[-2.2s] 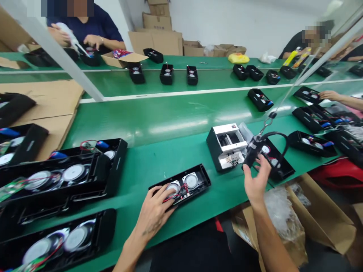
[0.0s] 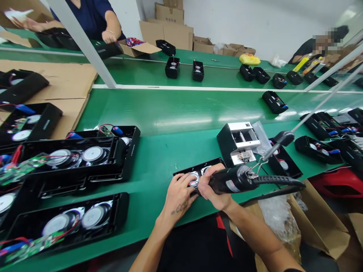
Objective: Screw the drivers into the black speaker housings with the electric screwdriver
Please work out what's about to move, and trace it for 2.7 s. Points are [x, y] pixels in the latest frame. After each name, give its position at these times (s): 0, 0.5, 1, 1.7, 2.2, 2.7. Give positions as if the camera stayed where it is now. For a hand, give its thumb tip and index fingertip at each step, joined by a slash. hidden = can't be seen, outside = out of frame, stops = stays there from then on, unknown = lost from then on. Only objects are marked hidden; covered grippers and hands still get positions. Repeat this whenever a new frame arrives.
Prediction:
black electric screwdriver: hidden [222, 184] [248, 164] [275, 143] [283, 165] [262, 182]
left hand: [196, 191]/[199, 187] [196, 190]/[201, 185] [196, 189]/[199, 188] [203, 188]/[205, 182] [209, 187]/[209, 184] [209, 187]/[207, 187]

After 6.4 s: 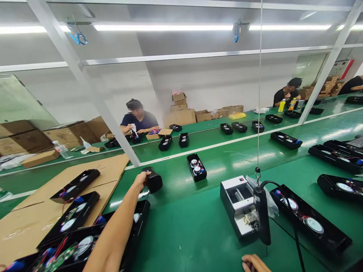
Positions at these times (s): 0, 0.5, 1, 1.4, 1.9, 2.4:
black speaker housing: hidden [184, 227] outside outside outside outside

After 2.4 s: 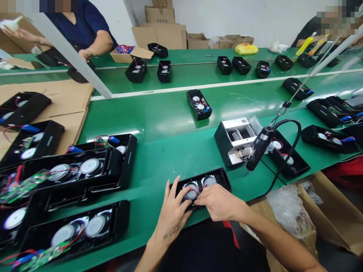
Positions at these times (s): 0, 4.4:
left hand: [190, 204]/[193, 201] [197, 197]/[204, 191]

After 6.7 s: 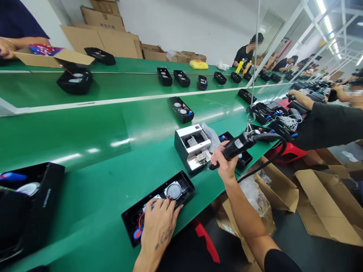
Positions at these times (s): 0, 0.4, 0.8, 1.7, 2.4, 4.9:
black electric screwdriver: [233, 149] [227, 142] [228, 141] hidden [216, 182] hidden
black speaker housing: [158, 207] [158, 205] [158, 205] [157, 205] [156, 202] [135, 111]
left hand: [178, 204]/[175, 207] [179, 204]/[175, 206] [179, 204]/[175, 206] [179, 205]/[175, 206] [178, 205]/[176, 207] [144, 148]/[140, 146]
right hand: [215, 149]/[221, 145] [210, 141]/[215, 137] [210, 142]/[216, 137] unknown

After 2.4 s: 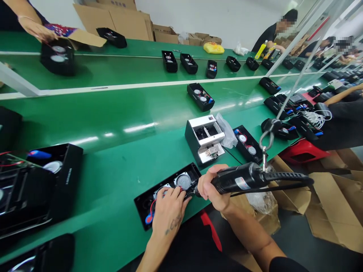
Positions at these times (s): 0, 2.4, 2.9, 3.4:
black electric screwdriver: [234, 180] hidden [193, 131] [204, 149]
black speaker housing: [168, 194] [148, 93] stops
left hand: [187, 195]/[185, 196] [155, 136]/[151, 133] unknown

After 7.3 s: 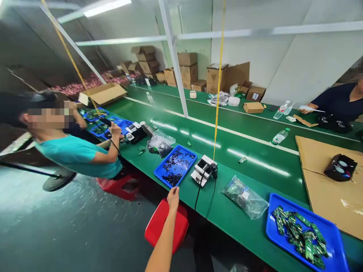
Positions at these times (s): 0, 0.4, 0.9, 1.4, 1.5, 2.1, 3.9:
small dark metal ring: hidden [184, 163] [180, 159] outside hidden hidden hidden
left hand: [180, 185]/[177, 186] [186, 162]/[184, 161] [184, 155]/[183, 156] outside unknown

